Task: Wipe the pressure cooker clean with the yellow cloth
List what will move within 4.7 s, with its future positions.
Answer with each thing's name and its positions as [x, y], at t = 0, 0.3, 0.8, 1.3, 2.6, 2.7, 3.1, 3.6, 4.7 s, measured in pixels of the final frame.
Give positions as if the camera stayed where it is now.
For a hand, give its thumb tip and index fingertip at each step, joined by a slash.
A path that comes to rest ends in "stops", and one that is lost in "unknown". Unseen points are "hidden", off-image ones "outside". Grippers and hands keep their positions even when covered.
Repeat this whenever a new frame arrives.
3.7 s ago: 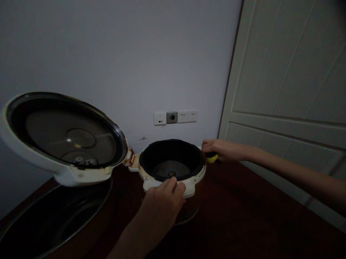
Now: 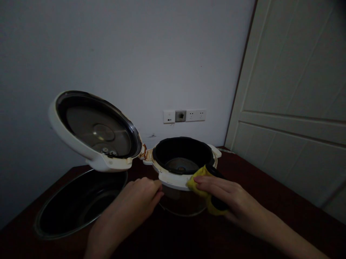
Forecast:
yellow and black cloth: [208, 187] [212, 186] [181, 187] [165, 134] [165, 135] [180, 121] [186, 134] [183, 134] hidden
left hand: [160, 191]/[160, 200] [156, 203]/[157, 209] [151, 206]/[152, 214] [172, 193]/[176, 189] unknown
right hand: [218, 200]/[193, 186] [219, 192]/[199, 183] [188, 201]/[168, 192] [169, 138]/[159, 137] [169, 137]/[159, 137] [180, 126]/[174, 125] [184, 136]/[183, 138] [180, 138]/[180, 141] unknown

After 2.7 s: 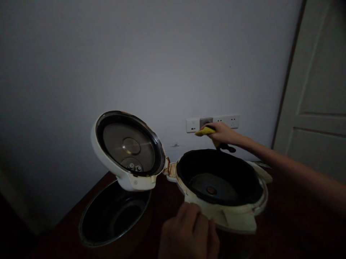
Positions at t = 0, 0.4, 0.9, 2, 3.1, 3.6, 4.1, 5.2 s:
white and gold pressure cooker: [221, 205] [221, 205] [221, 205] [221, 205] [219, 200] [219, 196] [215, 190] [212, 181]
yellow and black cloth: [208, 132] [215, 145] [212, 145] hidden [258, 161] [250, 154] [241, 148] [227, 142]
right hand: [208, 138]/[200, 136] [213, 147]/[211, 150] [208, 151]/[208, 153] unknown

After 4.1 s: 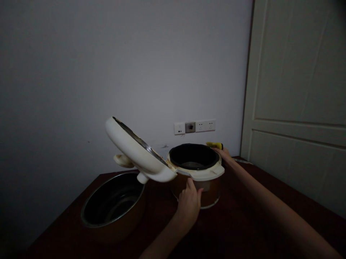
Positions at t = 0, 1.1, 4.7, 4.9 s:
white and gold pressure cooker: [195, 176] [193, 171] [186, 164] [186, 164]
yellow and black cloth: [215, 145] [206, 141] [212, 177] [195, 183]
left hand: [199, 189]/[195, 184] [202, 182]/[200, 177] unknown
right hand: [212, 149]/[212, 148] [204, 145]/[203, 143] [216, 185]/[211, 175] [201, 189]/[193, 183]

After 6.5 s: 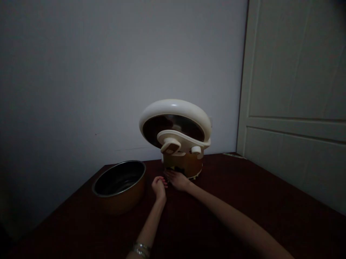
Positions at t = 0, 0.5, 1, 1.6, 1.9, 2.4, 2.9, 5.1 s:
yellow and black cloth: [173, 170] [173, 161] [190, 167] [195, 172] [196, 173] [210, 167] [210, 166] [218, 142]
right hand: [170, 182]/[164, 177] [173, 171]/[166, 167] [191, 174]/[185, 172] [199, 178]/[191, 175] [204, 180]/[194, 175] [210, 161]/[208, 160] [211, 161]/[210, 160] [219, 135]/[218, 137]

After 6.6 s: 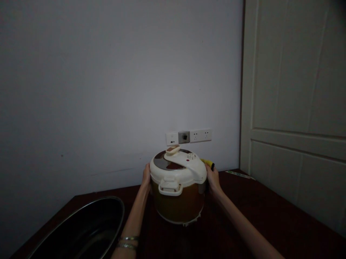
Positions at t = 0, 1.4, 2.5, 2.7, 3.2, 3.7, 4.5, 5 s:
white and gold pressure cooker: [178, 186] [175, 190] stops
yellow and black cloth: [208, 164] [198, 153] [197, 157] [198, 165] [197, 153] [187, 167] [169, 171] [150, 159]
left hand: [151, 161]/[155, 164] [148, 173]/[141, 167] [180, 190]/[182, 183] [180, 191]/[182, 183] [176, 192]/[182, 183] [175, 190]/[182, 184] [126, 182]/[134, 180] [129, 184]/[138, 181]
right hand: [205, 164]/[204, 162] [198, 150]/[195, 151] [196, 158]/[193, 155] [193, 175]/[192, 162] [196, 154]/[193, 157] [181, 181]/[175, 168] [169, 191]/[155, 179] [133, 177]/[142, 172]

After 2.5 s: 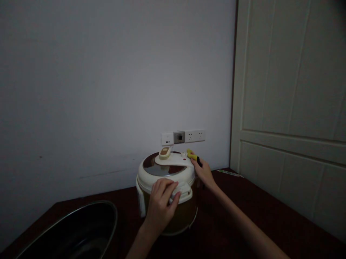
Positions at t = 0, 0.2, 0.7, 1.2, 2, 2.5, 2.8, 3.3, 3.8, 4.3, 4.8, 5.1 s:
yellow and black cloth: [193, 157] [194, 165] [192, 153] [184, 167] [166, 172] [145, 160] [146, 172] [183, 174] [168, 179] [193, 180] stops
left hand: [178, 191]/[179, 184] [177, 192]/[179, 183] [173, 193]/[179, 184] [173, 191]/[179, 185] [120, 185]/[129, 182] [123, 187]/[133, 183] [123, 187]/[132, 182] [156, 183]/[156, 171] stops
right hand: [192, 158]/[189, 155] [190, 175]/[188, 163] [191, 154]/[189, 157] [178, 182]/[172, 169] [166, 192]/[152, 180] [127, 179]/[136, 174] [138, 190]/[134, 185] [189, 182]/[177, 179] [168, 193]/[155, 189] [197, 188]/[189, 176] [195, 188]/[189, 174] [193, 193]/[188, 179]

